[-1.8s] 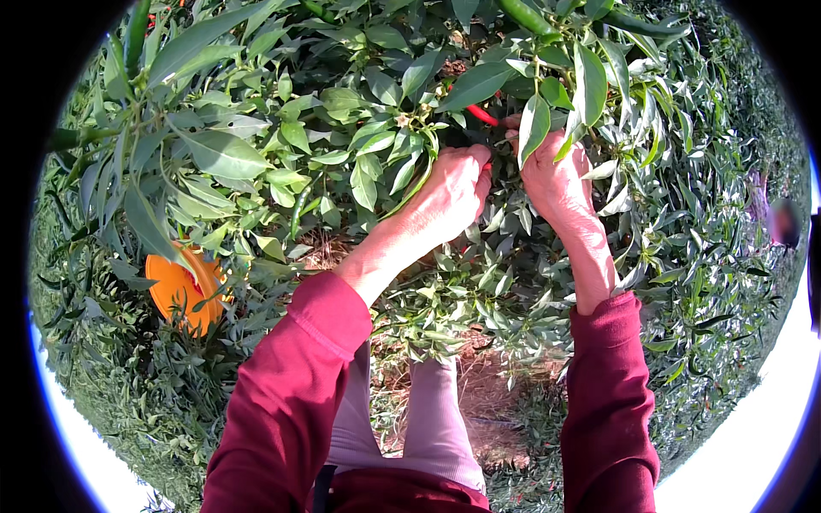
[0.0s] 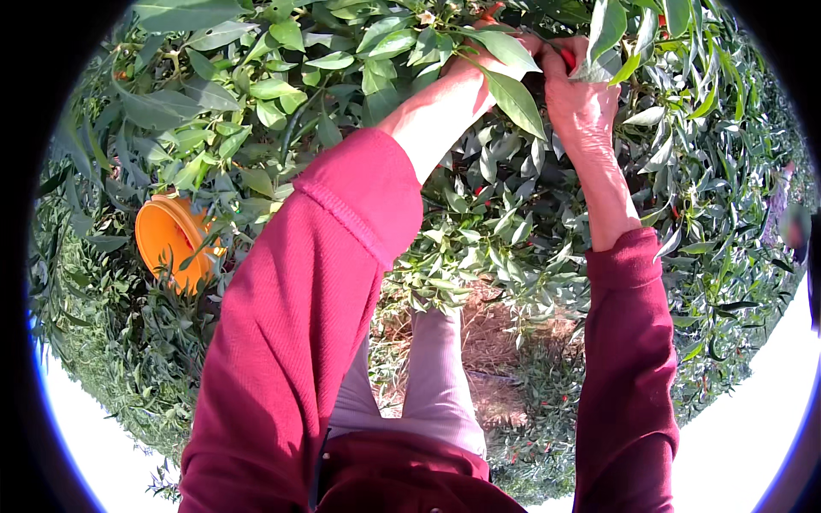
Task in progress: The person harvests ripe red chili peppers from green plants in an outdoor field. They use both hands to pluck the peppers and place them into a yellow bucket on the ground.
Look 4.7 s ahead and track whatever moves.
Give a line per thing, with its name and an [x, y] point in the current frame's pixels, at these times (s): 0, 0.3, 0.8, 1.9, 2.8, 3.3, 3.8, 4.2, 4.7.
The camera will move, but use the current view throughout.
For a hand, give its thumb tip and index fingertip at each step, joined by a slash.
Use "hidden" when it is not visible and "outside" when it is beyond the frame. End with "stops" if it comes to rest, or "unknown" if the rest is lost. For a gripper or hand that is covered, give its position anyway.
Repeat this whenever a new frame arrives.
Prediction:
bunch of red chili peppers: hidden [502, 74] [457, 178] hidden [406, 268] [420, 273] [366, 265] [402, 272] [414, 269]
small bunch of red chili peppers: [568, 58] [615, 103] [502, 214] [515, 215] hidden hidden hidden hidden hidden
leafy chili branch with green pods: hidden hidden [438, 273] [438, 273] [420, 259] [418, 256] [418, 240] [411, 230] [414, 224]
left hand: [549, 54]/[528, 58] [538, 89]/[530, 87] [456, 173]/[462, 170] [501, 207]/[488, 208] [401, 272]/[405, 264] [422, 282]/[422, 267] [374, 264]/[375, 256] [395, 278]/[397, 267] [402, 265]/[401, 257]
right hand: [553, 51]/[558, 45] [581, 80]/[582, 63] [502, 221]/[501, 205] [509, 214]/[515, 204] [470, 268]/[466, 264] [467, 257]/[462, 252] [488, 224]/[465, 216] [474, 215]/[479, 224] [473, 210]/[464, 212]

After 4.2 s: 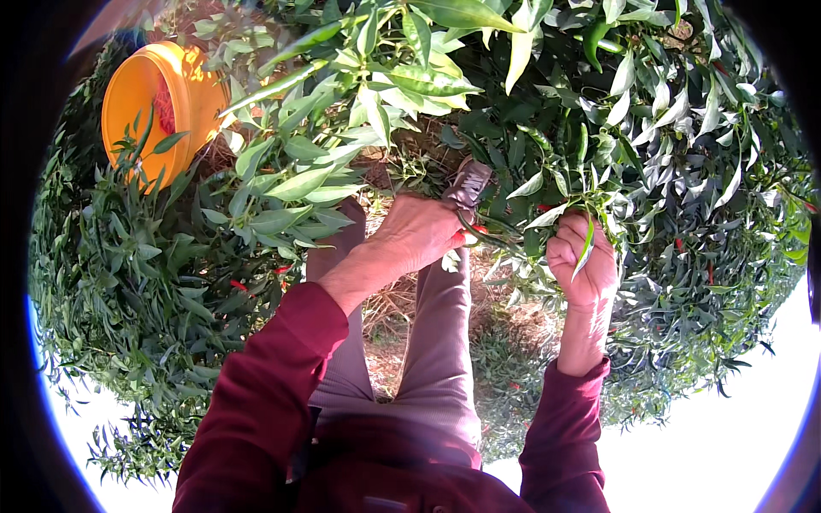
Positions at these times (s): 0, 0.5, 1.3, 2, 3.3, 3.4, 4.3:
bunch of red chili peppers: [462, 233] [482, 236] [446, 355] [543, 240] [523, 248] [517, 257] [498, 106]
leafy chili branch with green pods: [559, 210] [564, 204] [577, 264] [566, 276] [594, 276] [600, 279] [560, 240]
left hand: [452, 239]/[455, 226] [468, 227]/[470, 217] [460, 353]/[461, 349] [552, 248]/[537, 249] [532, 263]/[533, 253] [529, 272]/[525, 268] [510, 123]/[504, 116]
right hand: [592, 214]/[595, 225] [595, 210]/[590, 208] [587, 272]/[580, 274] [586, 267]/[572, 265] [598, 293]/[565, 268] [600, 298]/[571, 269] [690, 260]/[682, 245]

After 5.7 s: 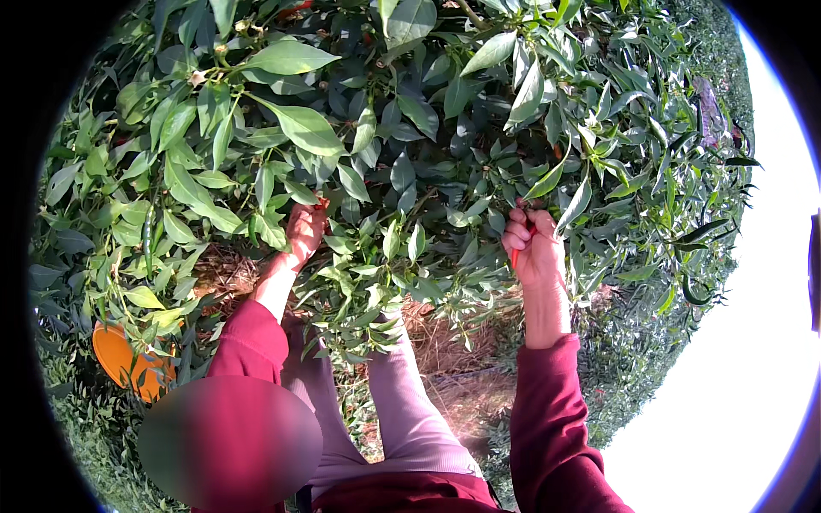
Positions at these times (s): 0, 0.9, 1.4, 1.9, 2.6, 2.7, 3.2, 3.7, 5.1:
bunch of red chili peppers: [319, 205] [258, 215] [241, 253] [422, 232] hidden hidden hidden hidden hidden
small bunch of red chili peppers: [516, 256] [510, 261] [529, 227] hidden hidden hidden [523, 294] hidden [505, 296]
left hand: [326, 210]/[329, 199] [244, 211]/[251, 197] [264, 250]/[270, 231] [427, 226]/[433, 230] [406, 173]/[413, 179] [404, 177]/[411, 182] [398, 230]/[397, 233] [425, 203]/[420, 201] [421, 171]/[413, 163]
right hand: [532, 210]/[527, 207] [500, 218]/[489, 196] [513, 244]/[509, 214] [516, 271]/[510, 252] [525, 237]/[522, 225] [504, 246]/[507, 233] [539, 248]/[535, 251] [538, 251]/[518, 233] [529, 259]/[521, 246]

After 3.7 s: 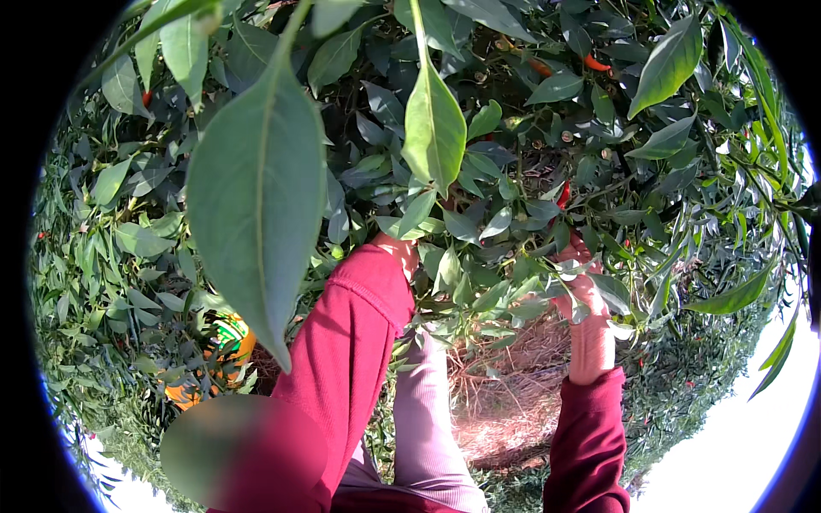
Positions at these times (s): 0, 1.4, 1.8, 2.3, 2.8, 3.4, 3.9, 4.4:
bunch of red chili peppers: hidden hidden hidden hidden hidden [433, 240] [447, 380] [370, 416]
small bunch of red chili peppers: hidden [544, 308] [539, 309] [537, 312] [531, 340] [567, 342] [511, 393] [397, 441]
left hand: [427, 206]/[425, 204] [417, 169]/[409, 162] [422, 172]/[414, 162] [427, 178]/[419, 167] [431, 189]/[422, 175] [443, 261]/[433, 244] [461, 388]/[457, 370] [389, 426]/[392, 426]
right hand: [587, 239]/[557, 218] [572, 254]/[560, 237] [566, 259]/[559, 251] [568, 263]/[559, 252] [563, 287]/[545, 274] [599, 275]/[590, 278] [542, 322]/[523, 332] [384, 451]/[388, 446]

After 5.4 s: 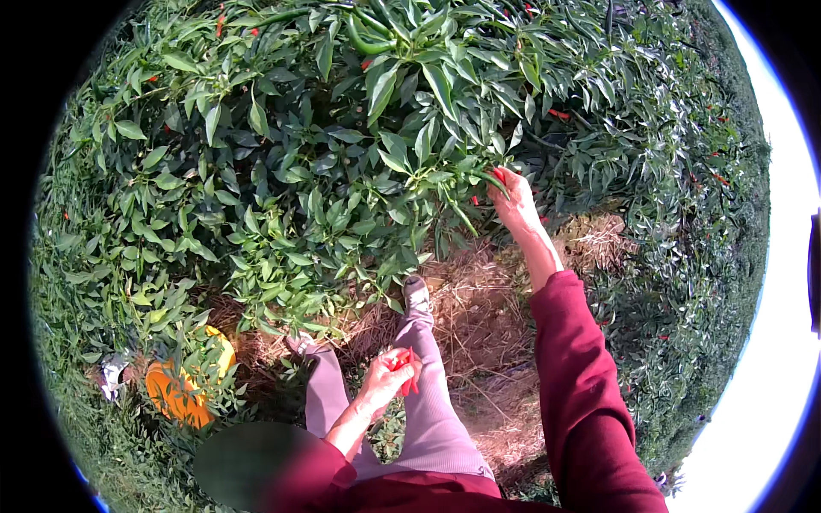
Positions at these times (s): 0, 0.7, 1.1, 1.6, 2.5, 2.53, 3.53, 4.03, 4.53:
bunch of red chili peppers: [403, 367] [350, 390] [293, 427] [185, 456] hidden hidden hidden hidden hidden
small bunch of red chili peppers: [498, 177] [507, 184] [464, 213] [174, 436] [153, 456] [154, 458] [146, 428] [150, 429] [135, 456]
left hand: [416, 361]/[416, 365] [360, 382]/[360, 378] [292, 415]/[295, 413] [178, 449]/[180, 444] [152, 451]/[156, 431] [152, 453]/[154, 432] [155, 438]/[160, 433] [146, 439]/[147, 433] [132, 459]/[130, 451]
right hand: [485, 173]/[483, 177] [490, 183]/[483, 177] [469, 183]/[462, 185] [157, 423]/[165, 421] [136, 445]/[142, 447] [136, 446]/[142, 447] [141, 426]/[145, 429] [154, 430]/[158, 423] [131, 455]/[137, 457]

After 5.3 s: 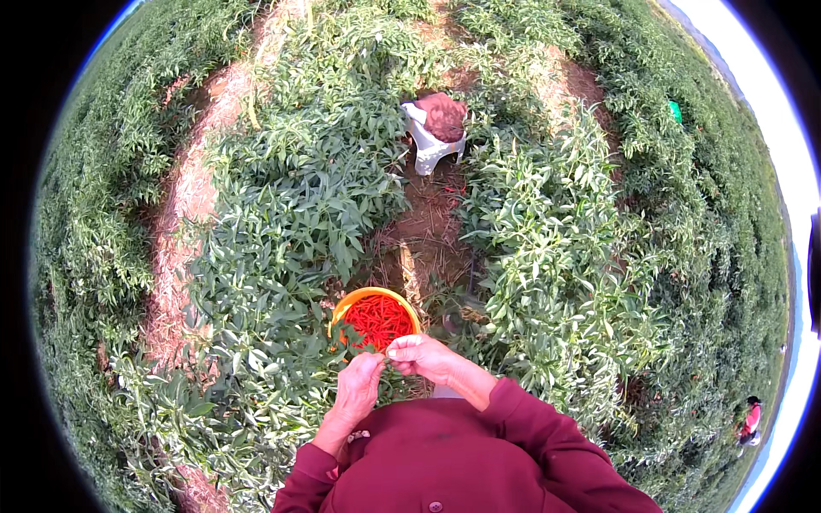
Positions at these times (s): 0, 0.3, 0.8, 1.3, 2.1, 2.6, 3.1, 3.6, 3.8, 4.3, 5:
bushy green chili plant: [539, 205] [539, 205] [539, 205] [539, 205] [539, 205] [546, 221] [539, 206] [519, 221] [504, 215] [507, 193] [527, 225]
left hand: [384, 367]/[383, 360] [408, 354]/[408, 350] [400, 300]/[394, 289] [455, 216]/[454, 214] [409, 142]/[410, 146] [492, 117]/[492, 120] [578, 108]/[578, 116] [540, 134]/[537, 146] [507, 125]/[506, 132] [527, 108]/[523, 111] [571, 162]/[573, 171]
right hand: [391, 352]/[391, 355] [426, 312]/[426, 317] [499, 281]/[495, 282] [573, 194]/[569, 188] [579, 184]/[583, 180] [571, 200]/[576, 191] [585, 121]/[585, 120] [614, 236]/[607, 247] [597, 220]/[589, 241] [561, 184]/[570, 196] [578, 246]/[581, 252]

